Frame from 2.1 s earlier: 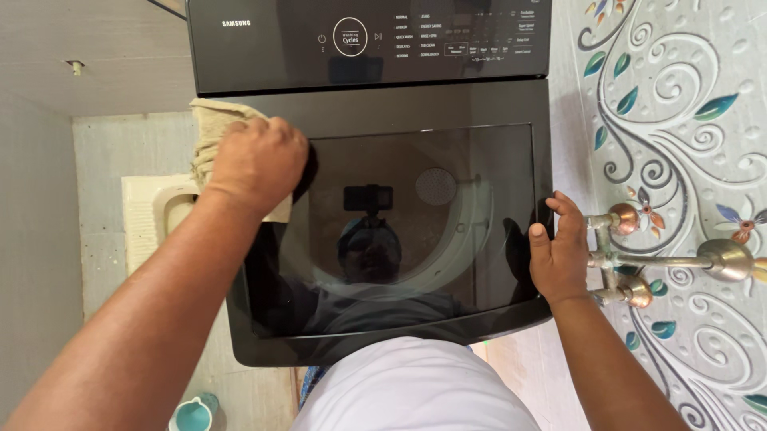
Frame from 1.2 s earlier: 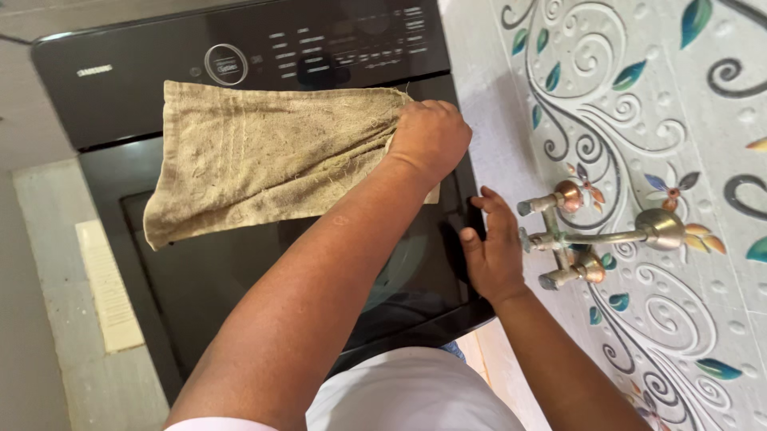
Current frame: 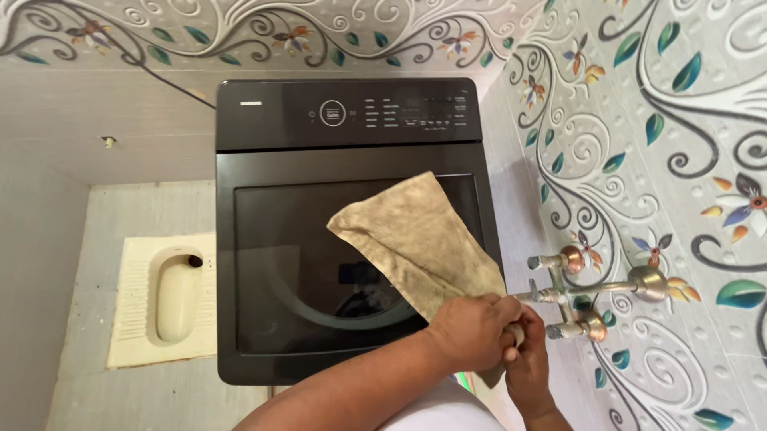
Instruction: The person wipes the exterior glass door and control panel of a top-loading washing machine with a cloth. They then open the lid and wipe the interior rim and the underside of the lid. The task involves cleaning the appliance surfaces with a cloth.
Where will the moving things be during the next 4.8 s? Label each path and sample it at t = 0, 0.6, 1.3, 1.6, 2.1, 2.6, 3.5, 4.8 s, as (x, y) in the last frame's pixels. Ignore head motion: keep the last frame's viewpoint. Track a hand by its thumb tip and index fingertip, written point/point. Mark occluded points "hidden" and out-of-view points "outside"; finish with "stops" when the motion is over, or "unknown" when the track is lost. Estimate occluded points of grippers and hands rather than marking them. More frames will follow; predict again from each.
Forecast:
beige cleaning cloth: (422, 249) (462, 314) (460, 220) (441, 186) (376, 183) (301, 171) (302, 159) (436, 170)
left hand: (511, 335)/(507, 320) (277, 323)/(271, 306) (268, 333)/(241, 316) (267, 339)/(239, 317) (261, 340)/(232, 314) (262, 340)/(233, 317) (260, 338)/(233, 318) (267, 341)/(241, 320)
right hand: (511, 350)/(512, 306) (520, 349)/(545, 317) (456, 228)/(479, 196) (416, 198)/(445, 165) (277, 222)/(293, 166) (192, 205)/(193, 156) (220, 111)/(246, 85) (446, 78)/(456, 94)

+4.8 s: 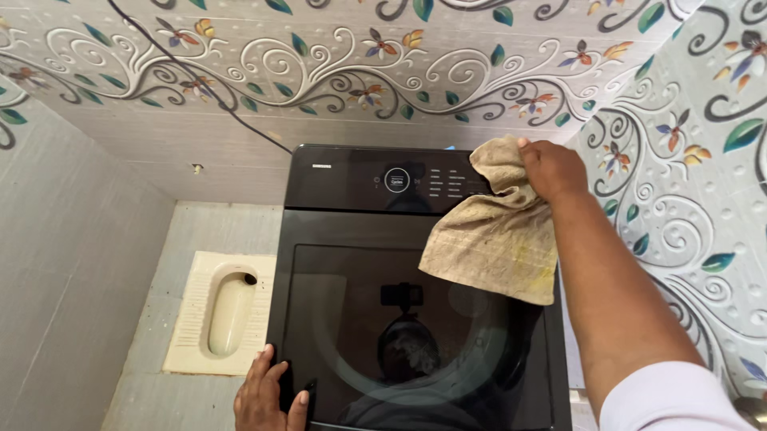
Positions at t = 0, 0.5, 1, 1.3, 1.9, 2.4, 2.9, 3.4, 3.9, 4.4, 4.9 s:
beige cleaning cloth: (497, 233) (488, 272) (492, 343) (491, 387) (502, 353) (498, 326) (466, 316) (435, 303) (429, 299) (347, 268) (350, 320)
left hand: (302, 392)/(280, 366) (296, 383)/(276, 360) (298, 376)/(277, 356) (297, 381)/(277, 359) (298, 384)/(276, 365) (299, 383)/(277, 362) (297, 381)/(277, 358) (297, 380)/(276, 357) (291, 389)/(271, 360) (286, 388)/(255, 357) (262, 412)/(228, 372)
right hand: (522, 141)/(529, 154) (542, 211)/(548, 209) (542, 307)/(558, 288) (547, 360)/(549, 344) (547, 259)/(546, 261) (528, 239)/(560, 224) (393, 243)/(429, 207) (416, 242)/(425, 212) (381, 254)/(406, 210) (245, 281)/(254, 236) (248, 390)/(238, 353)

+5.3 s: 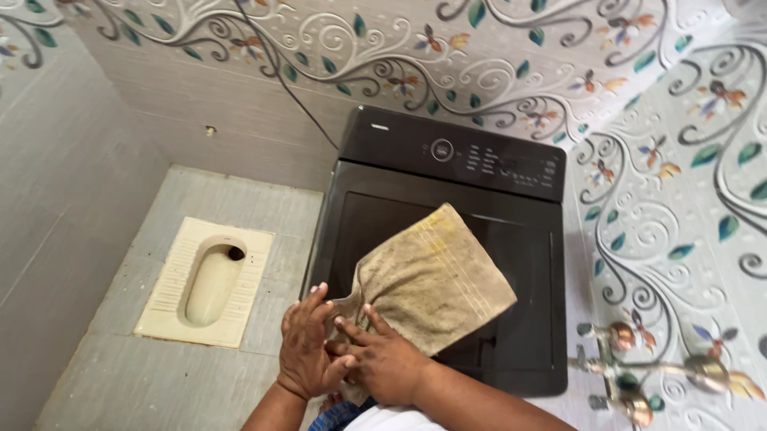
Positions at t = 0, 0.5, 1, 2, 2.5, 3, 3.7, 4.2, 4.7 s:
beige cleaning cloth: (425, 287) (458, 308) (540, 341) outside (570, 417) (628, 396) (536, 374) stops
glass washing machine lid: (441, 281) (441, 281) (441, 281) (425, 293) (430, 290) (463, 268) (512, 131) (506, 118) (497, 124)
left hand: (352, 354)/(327, 299) (361, 340)/(334, 301) (349, 317)/(306, 301) (305, 352)/(289, 318) (290, 336)/(276, 315) (290, 302)/(274, 249) (399, 117)/(375, 58) (389, 103)/(364, 47) (389, 134)/(356, 81)
right hand: (359, 380)/(338, 368) (450, 416)/(425, 409) (576, 409)/(561, 397) (576, 403)/(571, 385) (590, 395)/(577, 381) (686, 383)/(669, 348) (548, 370)/(547, 359) stops

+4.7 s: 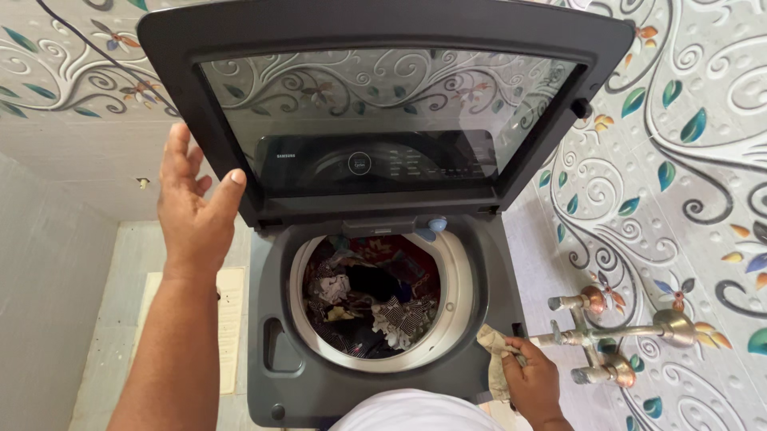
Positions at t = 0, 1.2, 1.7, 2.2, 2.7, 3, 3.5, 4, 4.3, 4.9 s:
beige cleaning cloth: (495, 359) (411, 374) (409, 370) (303, 331) (363, 227) (467, 206) (454, 206) (351, 224) (285, 233) (335, 223)
left hand: (237, 177)/(178, 128) (402, 399)/(398, 375) (392, 385)/(392, 375) (190, 324)/(235, 290) (427, 244)/(437, 223) (481, 230)/(488, 212) (465, 220)/(473, 207) (349, 223)/(357, 214) (282, 232)/(290, 220) (343, 229)/(348, 217)
right hand: (506, 354)/(506, 340) (447, 347)/(436, 349) (446, 343)/(436, 345) (488, 284)/(495, 273) (480, 275)/(498, 260) (481, 274)/(497, 261) stops

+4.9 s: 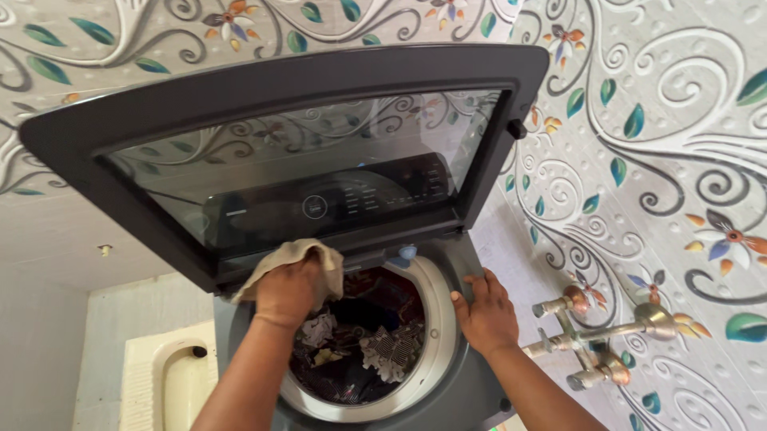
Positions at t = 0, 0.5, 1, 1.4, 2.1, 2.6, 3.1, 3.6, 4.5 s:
beige cleaning cloth: (300, 266) (408, 236) (439, 226) (387, 246) (251, 280) (240, 292) (232, 286) (188, 251) (183, 260)
left hand: (309, 271)/(312, 257) (423, 242)/(420, 239) (455, 234)/(452, 232) (392, 250)/(394, 247) (244, 281)/(245, 266) (229, 274)/(200, 274) (215, 263)/(177, 263) (138, 192)/(113, 203) (127, 216)/(125, 208)

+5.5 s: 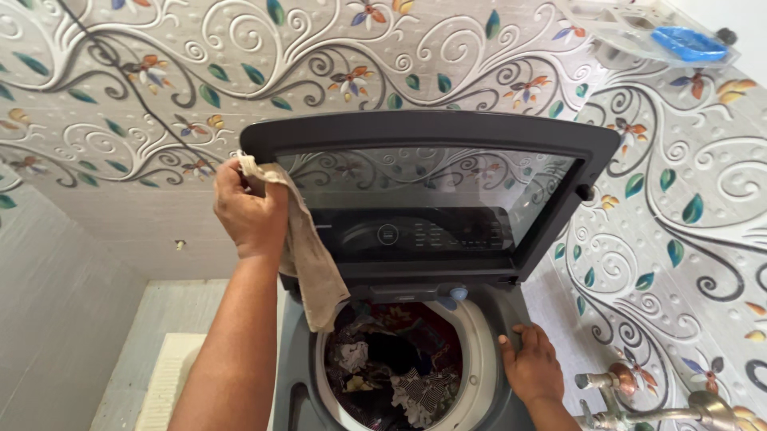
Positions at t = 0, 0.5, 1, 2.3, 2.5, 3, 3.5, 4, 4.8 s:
beige cleaning cloth: (302, 239) (302, 230) (316, 280) (315, 293) (320, 304) (319, 298) (299, 236) stops
left hand: (274, 168)/(251, 166) (279, 163)/(238, 129) (299, 234)/(252, 220) (298, 250)/(256, 242) (304, 262)/(262, 257) (298, 246)/(251, 228) (268, 164)/(245, 118) (261, 166)/(247, 123) (258, 173)/(257, 119)

